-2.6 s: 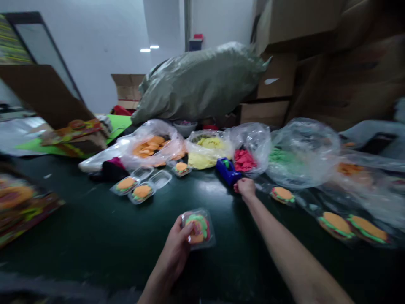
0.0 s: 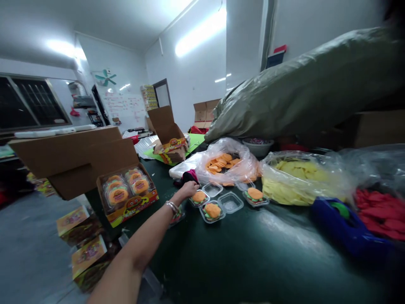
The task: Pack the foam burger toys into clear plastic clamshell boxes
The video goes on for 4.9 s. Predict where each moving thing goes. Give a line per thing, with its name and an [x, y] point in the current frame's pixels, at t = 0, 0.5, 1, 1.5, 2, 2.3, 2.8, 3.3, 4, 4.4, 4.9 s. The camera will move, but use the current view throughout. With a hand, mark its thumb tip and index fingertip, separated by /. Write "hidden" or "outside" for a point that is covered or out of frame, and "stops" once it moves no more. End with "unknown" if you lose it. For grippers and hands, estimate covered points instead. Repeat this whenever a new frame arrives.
clear clamshell box with foam burger: [213, 211] [221, 219] outside outside outside outside outside outside outside outside hidden
left hand: [201, 187]/[199, 185] [210, 199]/[208, 196] [307, 292]/[293, 266] outside outside/[354, 299] outside outside outside outside outside unknown

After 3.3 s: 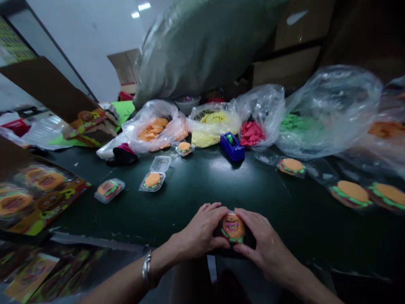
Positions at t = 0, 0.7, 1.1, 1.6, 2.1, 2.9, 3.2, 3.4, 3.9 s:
clear clamshell box with foam burger: [232, 228] [235, 232] [237, 245] outside outside outside outside outside outside
left hand: [228, 252]/[231, 214] [229, 217]/[226, 220] [229, 231]/[227, 232] outside outside outside outside outside outside
right hand: [240, 242]/[235, 214] [241, 244]/[241, 222] [251, 263]/[252, 234] outside outside outside outside outside outside

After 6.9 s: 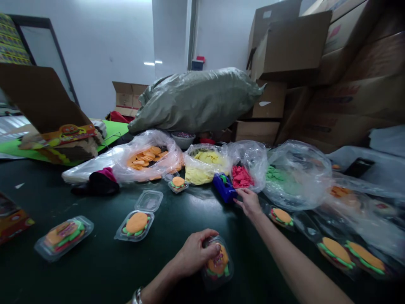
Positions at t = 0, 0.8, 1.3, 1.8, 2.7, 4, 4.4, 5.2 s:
clear clamshell box with foam burger: [217, 262] [219, 262] [223, 281] [233, 293] outside [114, 264] [125, 207] [137, 202]
clear clamshell box with foam burger: [136, 224] [136, 224] [136, 224] [136, 224] [136, 224] [136, 224] [136, 229] [272, 281]
left hand: [218, 248]/[220, 238] [224, 246]/[222, 236] [227, 248]/[228, 252] [235, 283]/[227, 261] outside/[230, 267] [114, 246]/[109, 227] [130, 189]/[129, 189] [210, 230]/[206, 225]

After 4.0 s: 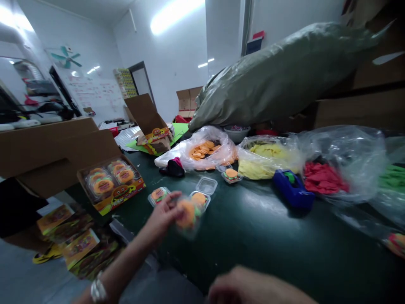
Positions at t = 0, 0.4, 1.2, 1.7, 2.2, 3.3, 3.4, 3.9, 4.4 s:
clear clamshell box with foam burger: [187, 216] [189, 184] [196, 180] stops
clear clamshell box with foam burger: [199, 200] [197, 201] outside outside outside outside outside outside outside
left hand: [187, 203]/[182, 193] [192, 171]/[191, 171] [266, 219]/[262, 215] [311, 269]/[298, 235] [303, 241]/[311, 232] [328, 240]/[347, 239] [326, 240]/[345, 235] [325, 238]/[340, 236] [334, 243]/[351, 241]
right hand: [213, 285]/[205, 275] [202, 194]/[205, 194] [313, 236]/[306, 233] outside/[400, 288] outside/[366, 299] outside outside outside outside/[367, 301]

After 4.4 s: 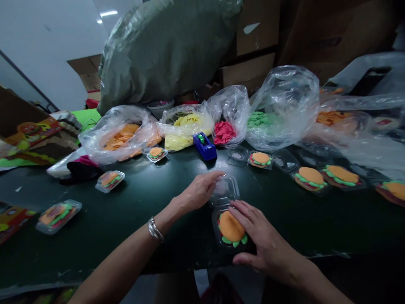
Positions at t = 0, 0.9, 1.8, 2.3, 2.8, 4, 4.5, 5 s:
clear clamshell box with foam burger: [232, 227] [234, 222] [235, 224] [235, 231] [239, 233] outside [217, 244] [207, 208]
left hand: [216, 182]/[225, 176] [236, 245]/[247, 228] [236, 252]/[235, 211] [226, 213]/[225, 214] [230, 217]/[229, 220] outside [221, 287]/[216, 224] [200, 181]/[205, 177]
right hand: [233, 250]/[229, 210] [238, 242]/[240, 201] [243, 239]/[229, 214] [246, 241]/[235, 218] [247, 242]/[241, 222] outside [226, 217]/[230, 226] [216, 185]/[213, 187]

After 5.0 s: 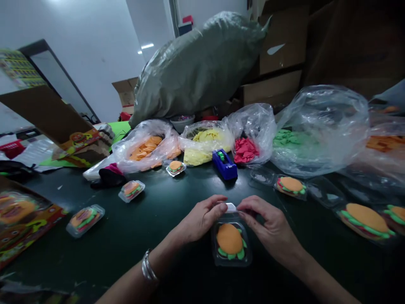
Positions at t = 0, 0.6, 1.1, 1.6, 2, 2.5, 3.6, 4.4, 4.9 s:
clear clamshell box with foam burger: [230, 241] [228, 246] [230, 252] [223, 245] [222, 252] [215, 250] [219, 249] [214, 266] [214, 291]
left hand: [224, 207]/[227, 201] [228, 222]/[228, 228] [238, 234]/[238, 236] [235, 228]/[235, 236] [217, 225]/[219, 235] [207, 211]/[210, 203] [210, 213]/[210, 216] [210, 219]/[211, 229] [208, 226]/[210, 236]
right hand: [243, 214]/[238, 215] [245, 225]/[241, 231] [244, 234]/[240, 243] [238, 222]/[229, 213] [228, 213]/[221, 211] [225, 214]/[219, 210] [229, 215]/[220, 212] [212, 221]/[216, 225] [215, 224]/[217, 234]

